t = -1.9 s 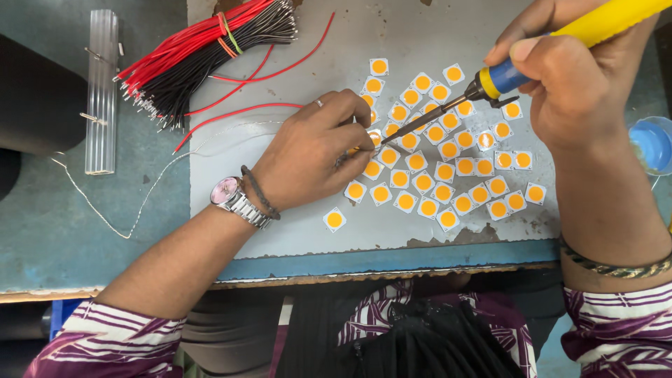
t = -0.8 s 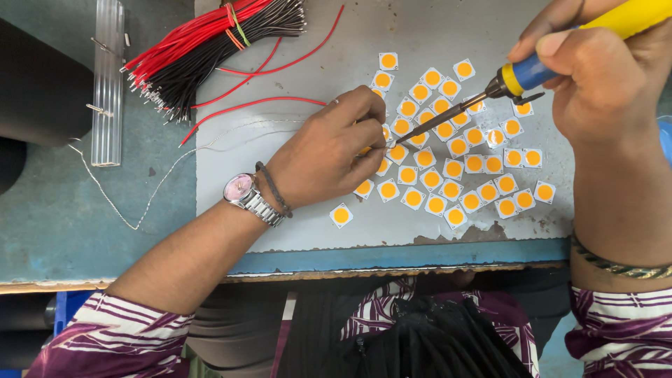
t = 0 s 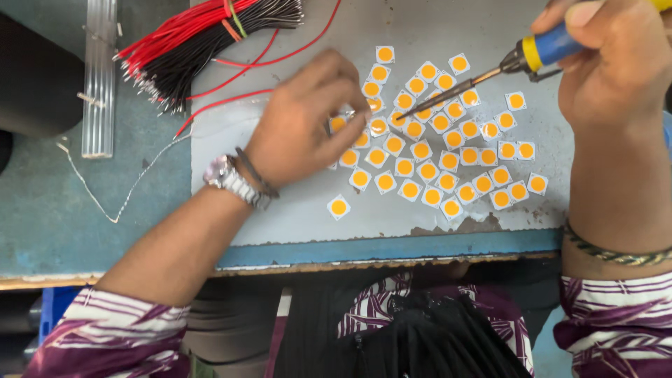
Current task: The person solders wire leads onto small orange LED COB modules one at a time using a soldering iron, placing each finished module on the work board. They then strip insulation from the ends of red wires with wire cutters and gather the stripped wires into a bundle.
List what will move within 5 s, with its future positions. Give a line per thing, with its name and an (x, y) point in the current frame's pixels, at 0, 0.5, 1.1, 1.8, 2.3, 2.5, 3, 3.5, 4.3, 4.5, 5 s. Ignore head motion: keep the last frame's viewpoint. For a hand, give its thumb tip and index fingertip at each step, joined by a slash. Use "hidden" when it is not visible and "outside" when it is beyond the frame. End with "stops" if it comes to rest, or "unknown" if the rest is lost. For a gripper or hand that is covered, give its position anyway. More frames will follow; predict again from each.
yellow and blue soldering iron: (553, 45) (601, 62) (449, 126) (555, 106) (632, 138) (643, 155) (596, 164) (594, 163) (571, 160) (609, 146) (550, 153)
thin silver solder wire: (187, 136) (183, 182) (186, 200) (191, 203) (204, 200) (201, 200) (200, 201) (201, 200) (192, 201) stops
left hand: (361, 119)/(352, 109) (353, 118)/(346, 117) (384, 159)/(380, 155) (356, 142)/(344, 144) (369, 165)/(359, 169) (366, 168)/(355, 171) (365, 167)/(354, 172) (368, 165)/(359, 169) (360, 161)/(350, 161) stops
right hand: (595, 24)/(580, 47) (639, 91)/(598, 90) (403, 156)/(432, 129) (477, 119)/(520, 99) (671, 168)/(636, 140) outside/(635, 152) (631, 167)/(600, 170) (627, 165)/(602, 171) (616, 159)/(601, 154) (646, 148)/(618, 145) (583, 144)/(566, 153)

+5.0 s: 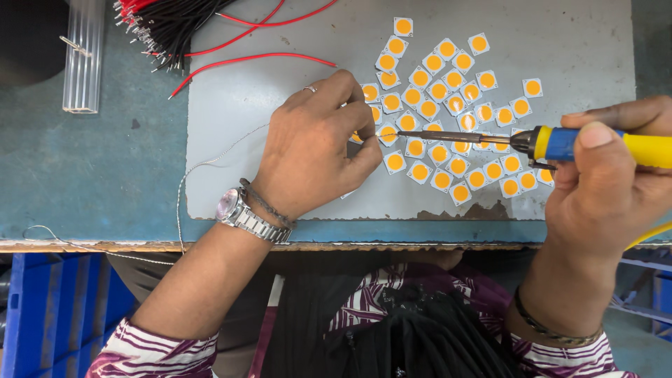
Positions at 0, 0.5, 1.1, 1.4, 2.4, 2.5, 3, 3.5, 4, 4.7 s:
yellow and blue soldering iron: (565, 144) (564, 140) (584, 136) (568, 135) (534, 135) (537, 134) (531, 133) (536, 128) (532, 128) (554, 108)
thin silver solder wire: (187, 174) (186, 175) (179, 177) (168, 176) (170, 174) (170, 174) (170, 174) (165, 177) (163, 178) (164, 173)
left hand: (369, 141)/(359, 136) (368, 141)/(358, 138) (362, 134)/(352, 129) (346, 136)/(339, 131) (345, 138)/(339, 133) (344, 138)/(338, 133) (346, 134)/(340, 131) (335, 124)/(330, 115) stops
right hand: (601, 135)/(580, 144) (600, 128)/(583, 137) (623, 127)/(591, 139) (608, 126)/(584, 140) (567, 113)/(556, 130) (569, 112)/(560, 128) (562, 112)/(553, 128) (567, 105)/(560, 119) (561, 107)/(553, 122) (580, 94)/(561, 110)

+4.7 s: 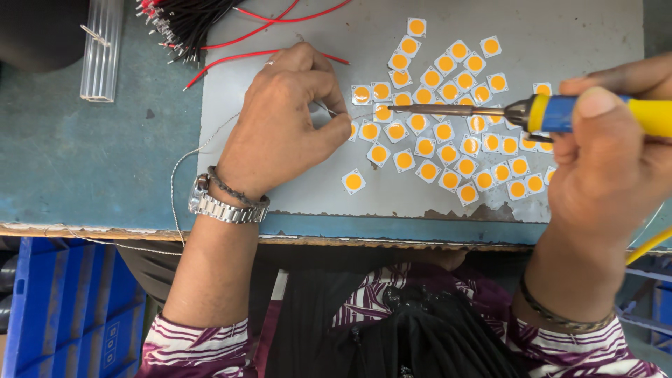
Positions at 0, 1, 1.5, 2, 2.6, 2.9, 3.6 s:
yellow and blue soldering iron: (561, 113) (521, 114) (546, 114) (500, 136) (531, 127) (517, 127) (526, 128)
left hand: (341, 123)/(335, 114) (341, 132)/(331, 124) (328, 94)/(319, 87) (321, 97)/(309, 89) stops
right hand: (587, 100)/(568, 116) (548, 93)/(541, 105) (582, 93)/(562, 111) (524, 123)/(521, 121) (563, 106)/(548, 119) (542, 115)/(536, 119) (553, 119)/(548, 124)

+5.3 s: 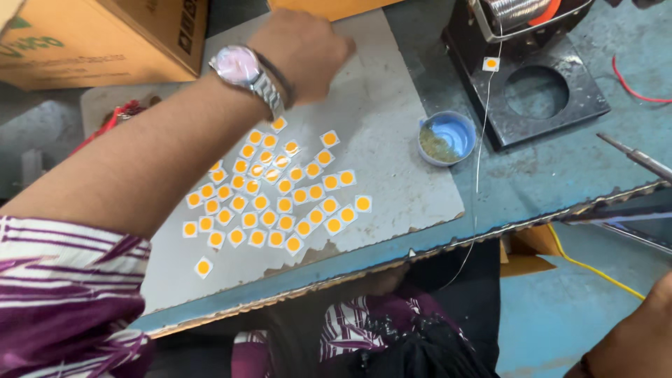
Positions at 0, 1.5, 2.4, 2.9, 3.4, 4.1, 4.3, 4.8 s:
thin silver solder wire: (362, 68) (308, 17) stops
small bunch of red wires: (80, 179) (80, 179) (99, 232) (107, 229) (80, 225) (74, 223) (96, 220) (212, 270)
left hand: (308, 62)/(317, 59) (75, 205)/(61, 197) (118, 234)/(115, 220) (126, 236)/(121, 236) (105, 221)/(103, 220) (86, 200)/(95, 193) (111, 202)/(122, 194) (231, 263)/(236, 259)

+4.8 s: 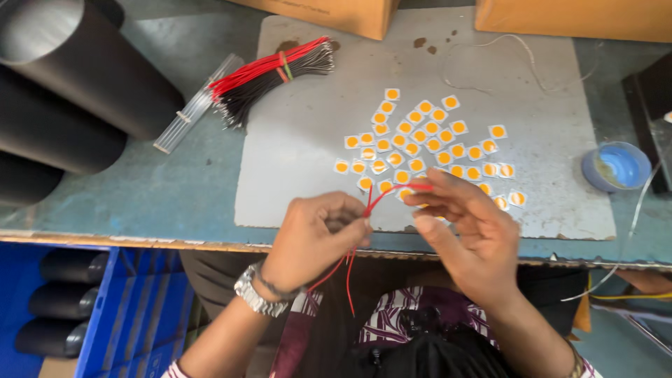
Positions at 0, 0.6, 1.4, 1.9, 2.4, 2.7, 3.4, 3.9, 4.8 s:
small bunch of red wires: (362, 220) (386, 231) (378, 248) (389, 235) (388, 222) (404, 224) (361, 256) (352, 241) (217, 262)
left hand: (364, 222)/(363, 220) (385, 238)/(387, 235) (374, 258)/(368, 243) (386, 254)/(385, 226) (390, 228)/(396, 213) (408, 233)/(407, 217) (357, 267)/(361, 255) (349, 252)/(356, 248) (258, 223)/(260, 208)
right hand: (422, 223)/(432, 181) (430, 195)/(436, 175) (391, 236)/(400, 198) (404, 224)/(439, 191) (432, 200)/(450, 175) (446, 195)/(458, 184) (377, 259)/(370, 243) (364, 241)/(355, 229) (497, 109)/(492, 111)

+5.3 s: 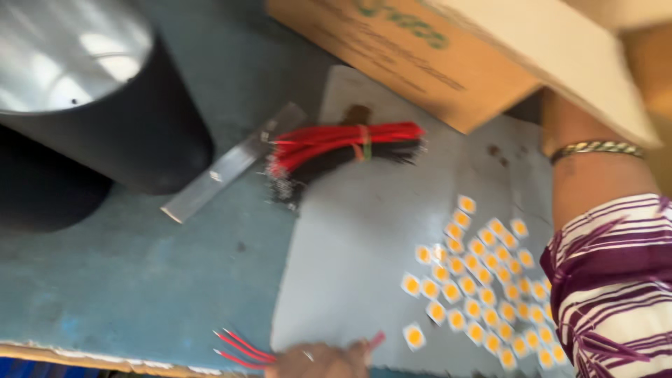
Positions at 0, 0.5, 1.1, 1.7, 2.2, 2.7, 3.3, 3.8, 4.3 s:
small bunch of red wires: (294, 360) outside outside outside outside outside outside outside outside
blue-handled wire cutters: hidden hidden (658, 160) outside outside outside outside outside outside
left hand: (353, 341)/(358, 330) outside/(408, 371) (380, 374)/(375, 371) outside outside outside outside outside outside
right hand: (550, 26)/(557, 10) (554, 45)/(564, 25) (624, 176)/(632, 134) outside outside outside outside outside outside

